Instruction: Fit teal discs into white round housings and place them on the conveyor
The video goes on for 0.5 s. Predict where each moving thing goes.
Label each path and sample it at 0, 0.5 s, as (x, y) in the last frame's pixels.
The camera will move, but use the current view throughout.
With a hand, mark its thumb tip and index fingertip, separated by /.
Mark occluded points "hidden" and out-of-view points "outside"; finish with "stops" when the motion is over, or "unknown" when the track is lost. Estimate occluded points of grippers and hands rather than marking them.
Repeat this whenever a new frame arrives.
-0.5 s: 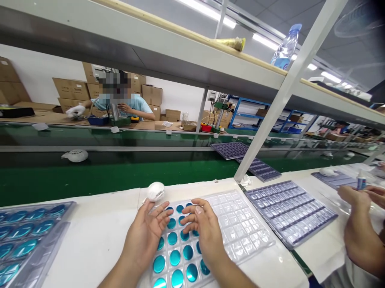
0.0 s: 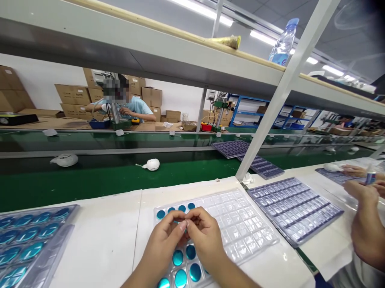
left hand: (188, 220)/(188, 218) (191, 241)/(196, 234)
right hand: (182, 220)/(186, 222) (190, 238)/(197, 235)

